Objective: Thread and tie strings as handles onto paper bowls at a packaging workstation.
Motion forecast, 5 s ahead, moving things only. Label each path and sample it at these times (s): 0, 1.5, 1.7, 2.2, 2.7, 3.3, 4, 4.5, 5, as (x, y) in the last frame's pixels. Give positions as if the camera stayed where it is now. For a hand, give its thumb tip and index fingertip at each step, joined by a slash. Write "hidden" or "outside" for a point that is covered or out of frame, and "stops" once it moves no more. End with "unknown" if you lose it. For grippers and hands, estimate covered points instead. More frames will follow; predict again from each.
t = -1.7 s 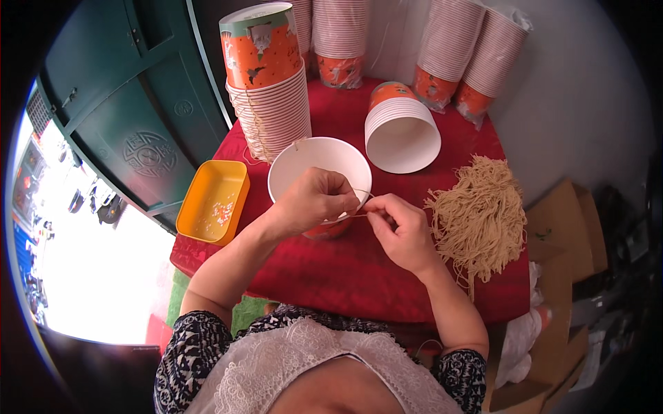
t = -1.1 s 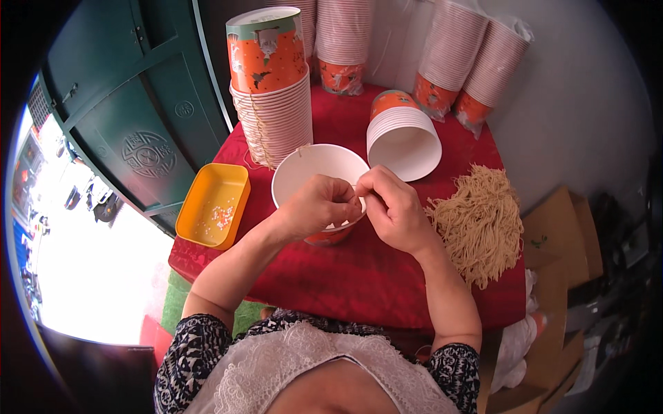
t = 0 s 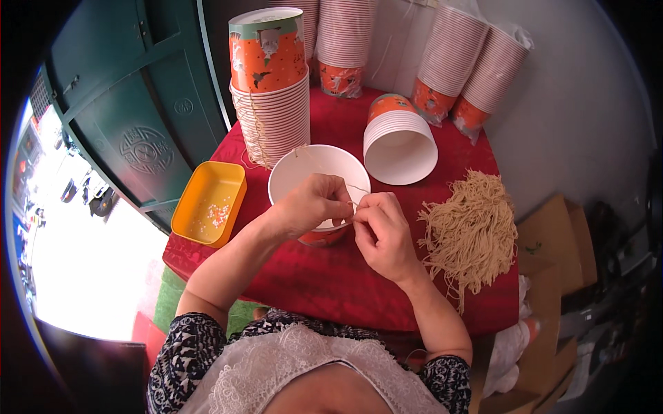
left hand: (350, 213)/(344, 212) (341, 214)/(341, 208) (342, 210)/(340, 208) (337, 200)/(333, 203) (335, 199)/(332, 200) (336, 199)/(333, 201) (333, 213)/(330, 211) (336, 224)/(340, 220) (341, 214)/(343, 212)

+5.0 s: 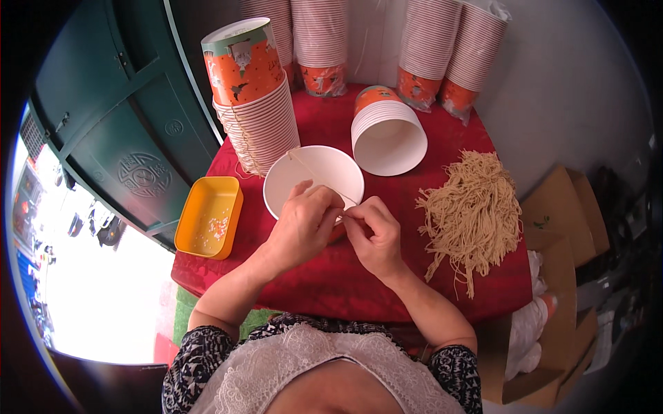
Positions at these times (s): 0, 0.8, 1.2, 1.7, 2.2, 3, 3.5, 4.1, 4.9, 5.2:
orange Halloween paper bowl: (314, 186) (313, 187) (314, 187) (339, 193) (324, 192) (329, 190) (329, 189) (317, 169) (177, 44) (224, 25)
tan twine string: (345, 197) (347, 192) (353, 183) (374, 177) (364, 184) (371, 189) (363, 187) (280, 141) (182, 93) hidden
left hand: (334, 212)/(336, 209) (332, 221)/(336, 218) (328, 224)/(331, 225) (319, 230)/(320, 232) (338, 241)/(338, 224) (344, 227)/(345, 226) (330, 228)/(332, 215) (287, 224)/(286, 217) (135, 44)/(129, 45) (190, 6)/(185, 4)
right hand: (347, 217)/(347, 214) (346, 218)/(348, 216) (350, 211)/(356, 209) (393, 190)/(398, 193) (369, 206)/(375, 211) (370, 206)/(379, 209) (365, 229)/(366, 215) (374, 214)/(376, 212) (377, 209)/(370, 202) (374, 210)/(368, 209)

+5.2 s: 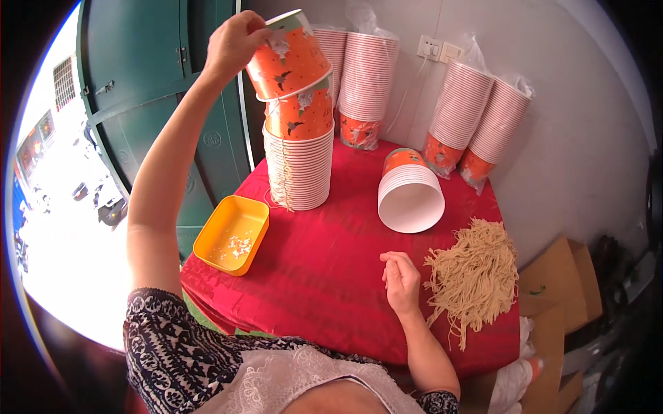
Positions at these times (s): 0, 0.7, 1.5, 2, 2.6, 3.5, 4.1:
orange Halloween paper bowl: (287, 58) (301, 95) (301, 99) (307, 101) (299, 99) stops
orange Halloween paper bowl: (411, 206) (411, 206) (411, 206) (411, 206) (408, 204) (398, 208) (369, 255)
left hand: (267, 31)/(261, 26) (299, 64)/(294, 59) (301, 73)/(296, 68) (305, 78)/(300, 74) (376, 203)/(366, 196) (364, 205)/(367, 193) (351, 293)/(380, 226)
right hand: (389, 260)/(382, 258) (390, 262)/(384, 261) (389, 263)/(384, 263) (389, 265)/(383, 264) (433, 220)/(440, 212) (428, 221)/(428, 208) (404, 229)/(399, 217)

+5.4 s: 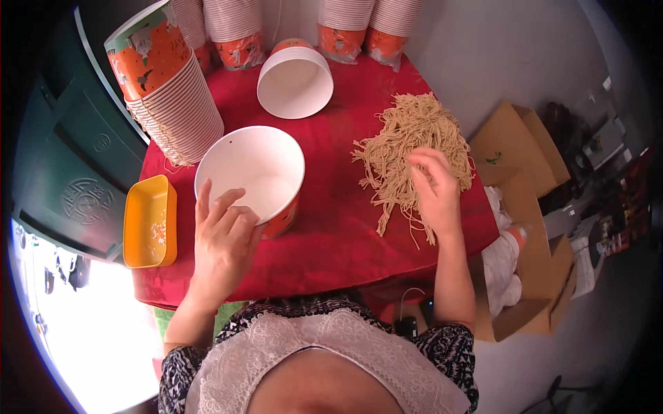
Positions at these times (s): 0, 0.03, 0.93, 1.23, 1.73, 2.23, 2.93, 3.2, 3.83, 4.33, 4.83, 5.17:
orange Halloween paper bowl: (252, 181) (252, 181) (236, 193) (248, 182) stops
tan twine string: hidden hidden (414, 224) (415, 227) (377, 206) (340, 217) (355, 212) (357, 209) (351, 211) (349, 216) (355, 210) (353, 211)
left hand: (256, 225)/(250, 222) (259, 224)/(253, 222) (244, 270)/(242, 265) (252, 262)/(252, 257) (253, 271)/(252, 272) (271, 259)/(266, 242) (246, 225)/(242, 229) (235, 190)/(232, 188) (272, 229)/(285, 206) (279, 231)/(279, 228) (263, 201)/(269, 191) (266, 206)/(278, 193)
right hand: (405, 172)/(406, 161) (416, 174)/(416, 165) (418, 222)/(423, 220) (415, 244)/(423, 243) (366, 243)/(367, 241) (305, 243)/(299, 245) (300, 226)/(307, 233) (299, 218)/(306, 222) (298, 224)/(304, 228) (293, 230)/(299, 233) (297, 219)/(302, 221) unknown

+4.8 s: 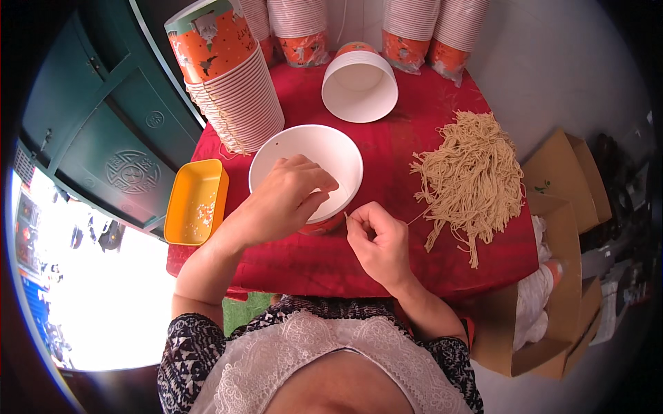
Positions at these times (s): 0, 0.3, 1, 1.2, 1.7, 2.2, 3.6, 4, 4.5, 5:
tan twine string: (409, 223) (408, 223) (405, 224) (405, 223) (403, 226) (355, 202) (348, 187) (349, 190) (352, 180) (350, 188)
left hand: (320, 199)/(328, 190) (323, 205)/(336, 193) (330, 208)/(333, 205) (322, 201)/(321, 200) (341, 205)/(338, 213) (348, 204)/(347, 203) (341, 202)/(337, 199) (335, 196)/(336, 191) (337, 199)/(335, 194) (330, 194)/(327, 195)

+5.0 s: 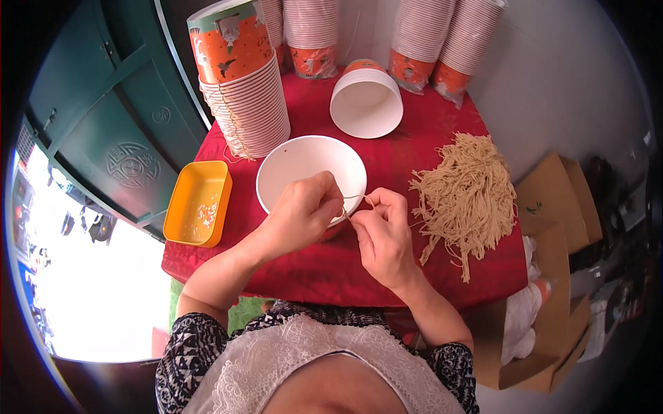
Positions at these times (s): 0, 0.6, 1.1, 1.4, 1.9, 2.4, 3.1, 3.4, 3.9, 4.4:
tan twine string: (354, 200) (351, 210) (347, 215) (349, 211) (346, 211) (343, 211) (350, 216) (360, 220) (359, 221) hidden
left hand: (335, 204)/(332, 205) (332, 199)/(331, 197) (335, 222)/(336, 215) (339, 217)/(339, 212) (342, 204)/(344, 199) (329, 220)/(335, 208) (334, 216)/(334, 212) (330, 214)/(332, 214) (326, 212)/(325, 215) (248, 195)/(268, 171)
right hand: (356, 222)/(358, 216) (358, 223)/(360, 220) (350, 211)/(354, 210) (349, 212)/(352, 210) (349, 217)/(351, 216) (350, 213)/(345, 212) (357, 216)/(357, 213) (374, 224)/(380, 221) (377, 226)/(382, 232) (354, 204)/(357, 208)

